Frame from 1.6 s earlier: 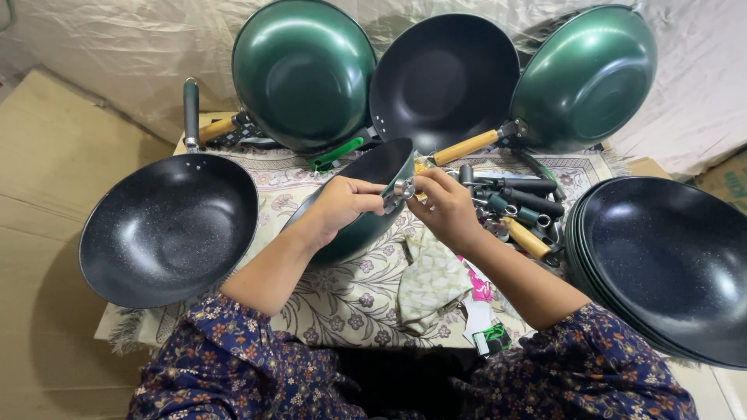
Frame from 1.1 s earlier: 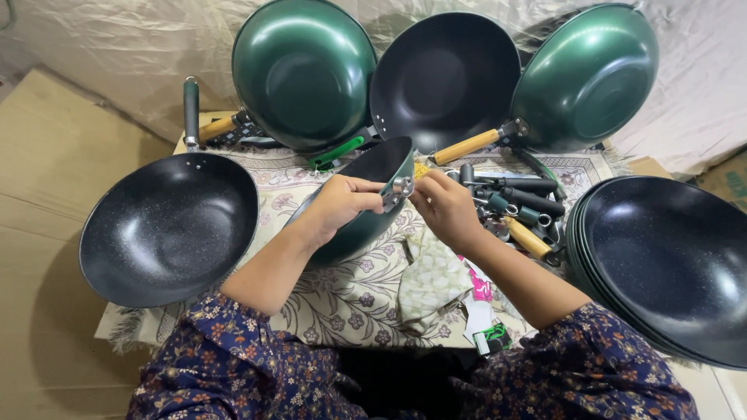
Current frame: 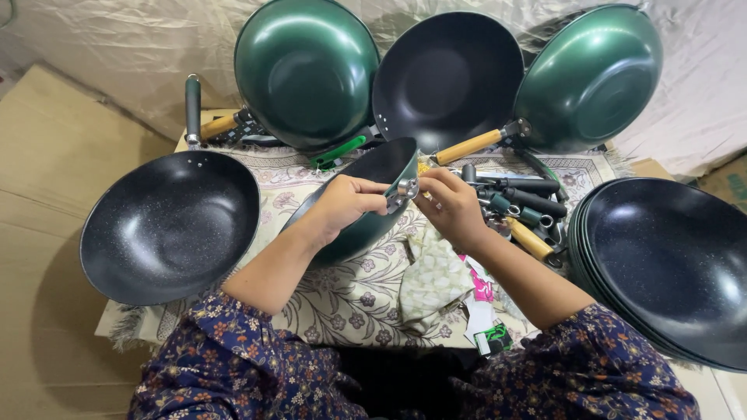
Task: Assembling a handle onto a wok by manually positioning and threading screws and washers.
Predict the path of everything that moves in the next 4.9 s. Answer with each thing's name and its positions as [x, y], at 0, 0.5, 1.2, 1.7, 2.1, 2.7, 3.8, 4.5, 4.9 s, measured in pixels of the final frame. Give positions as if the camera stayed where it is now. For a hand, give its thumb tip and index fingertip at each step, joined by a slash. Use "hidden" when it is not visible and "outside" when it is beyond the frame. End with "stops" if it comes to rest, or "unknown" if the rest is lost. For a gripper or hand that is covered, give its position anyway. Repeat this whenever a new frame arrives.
metal handle bracket: [405, 189] [405, 190] [410, 191] [411, 193] [410, 193] [412, 193] [412, 194] [416, 197] [437, 230]
left hand: [385, 214]/[396, 190] [385, 213]/[396, 189] [388, 217]/[398, 194] [392, 219]/[401, 192] [389, 217]/[399, 191] [392, 217]/[400, 191] [393, 217]/[400, 191] [397, 221]/[403, 196] [418, 246]/[422, 222]
right hand: [413, 188]/[410, 186] [414, 187]/[409, 186] [415, 192]/[412, 185] [414, 190]/[415, 183] [409, 193]/[411, 183] [412, 195]/[416, 185] [411, 193]/[413, 181] [412, 199]/[417, 189] [431, 203]/[434, 213]

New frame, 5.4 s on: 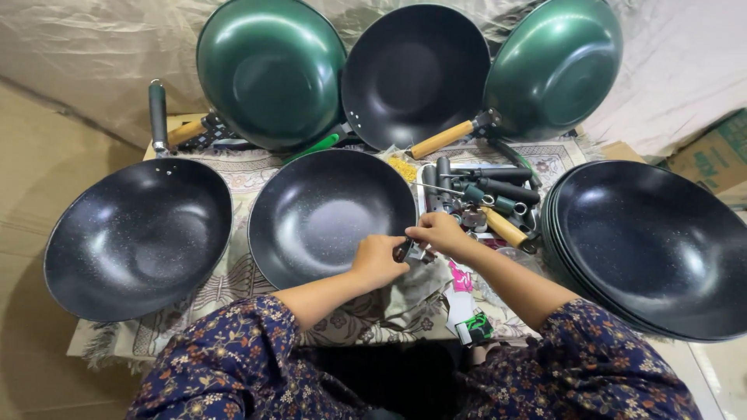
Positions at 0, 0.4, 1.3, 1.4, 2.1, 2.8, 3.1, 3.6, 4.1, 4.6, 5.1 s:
left hand: [403, 266]/[403, 241] [411, 256]/[398, 238] [496, 271]/[492, 269] [498, 267]/[493, 267] [496, 271]/[491, 270] [504, 259]/[499, 255] [488, 236]/[481, 236] [415, 227]/[412, 225] [400, 258]/[398, 252] [401, 267]/[400, 260] [400, 267]/[402, 258]
right hand: [409, 233]/[418, 240] [417, 233]/[418, 233] [502, 261]/[505, 265] [505, 260]/[509, 266] [500, 268]/[506, 266] [504, 259]/[511, 261] [492, 234]/[492, 233] [419, 222]/[421, 219] [408, 250]/[410, 247] [411, 254]/[408, 254] [412, 253]/[408, 253]

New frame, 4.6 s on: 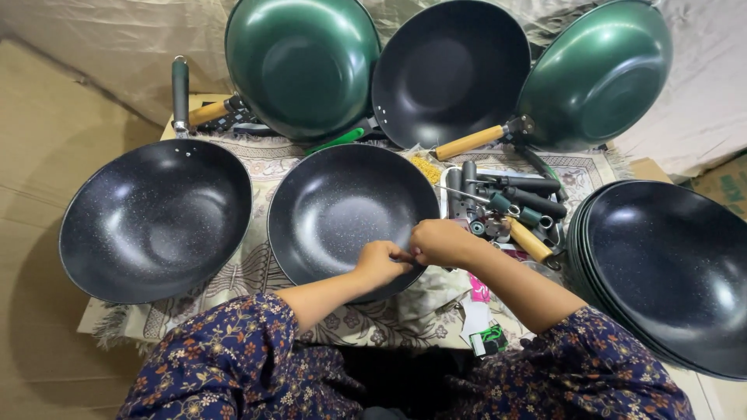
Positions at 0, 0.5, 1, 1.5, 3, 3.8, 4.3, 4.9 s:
green wok without handle: [354, 223] [353, 222] [353, 223] [352, 222] [348, 219] [348, 220] [347, 220] [340, 209]
metal handle bracket: hidden hidden hidden hidden [434, 260] [434, 260] [433, 259] [425, 227]
left hand: [410, 269]/[409, 261] [409, 269]/[412, 260] [407, 270]/[410, 261] [409, 268]/[412, 260] [411, 261]/[412, 252] [411, 263]/[411, 254] [408, 261]/[411, 253] [402, 235]/[400, 224]
right hand: [422, 257]/[419, 256] [422, 256]/[418, 256] [420, 255]/[416, 257] [418, 256]/[419, 258] [417, 253]/[429, 264] [416, 253]/[424, 262] [416, 249]/[425, 261] [421, 243]/[417, 235]

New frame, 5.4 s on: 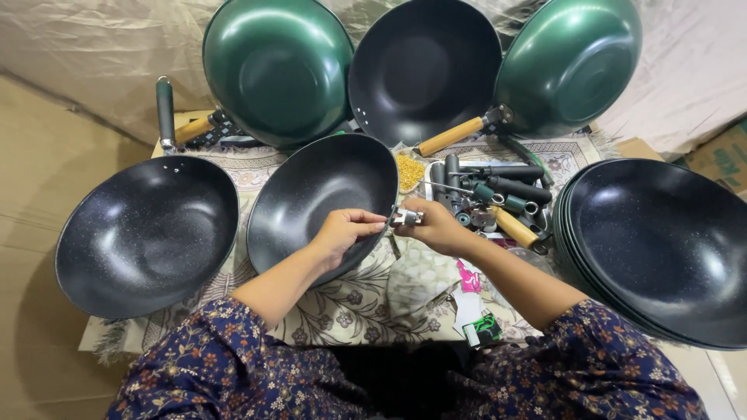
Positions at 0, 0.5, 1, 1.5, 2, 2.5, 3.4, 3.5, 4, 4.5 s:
metal handle bracket: [407, 217] [406, 210] [415, 211] [424, 247] [428, 237] stops
left hand: [384, 230]/[383, 219] [381, 225]/[381, 217] [393, 237]/[391, 216] [403, 263]/[403, 243] [399, 244]/[398, 240] [483, 273]/[482, 268] [504, 277]/[497, 272] stops
right hand: [397, 233]/[396, 221] [389, 224]/[394, 217] [398, 227]/[405, 218] [414, 242]/[417, 250] [424, 247]/[423, 247] [493, 267]/[494, 265] [511, 265]/[516, 266] stops

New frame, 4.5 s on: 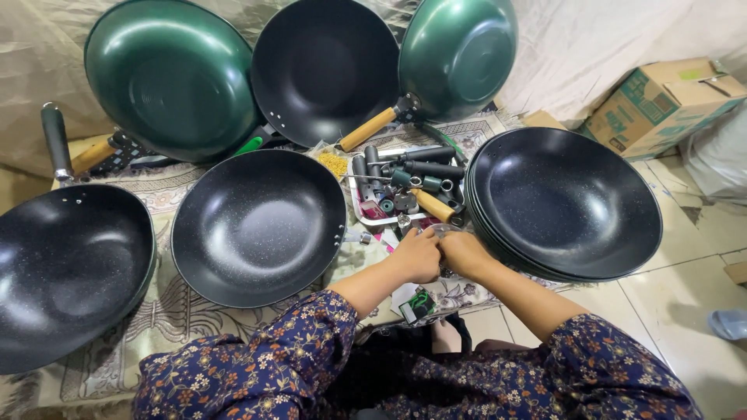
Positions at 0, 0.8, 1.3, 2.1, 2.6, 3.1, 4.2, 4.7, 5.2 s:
green wok without handle: [259, 229] [259, 229] [259, 229] [259, 229] [260, 237] [254, 236] [246, 222] stops
metal handle bracket: [360, 237] [360, 237] [360, 237] [360, 237] [360, 245] [351, 242] [312, 180] stops
left hand: [438, 263]/[433, 260] [417, 255]/[418, 250] [353, 229]/[355, 222] [323, 226]/[325, 225] [337, 272]/[332, 261] [329, 264]/[323, 254] [287, 212]/[290, 212] stops
right hand: [441, 256]/[444, 252] [426, 246]/[436, 240] [358, 225]/[363, 223] [328, 227]/[325, 223] [353, 248]/[356, 249] [342, 237]/[341, 240] [302, 202]/[305, 196] [295, 210]/[293, 208] [296, 211]/[294, 206]

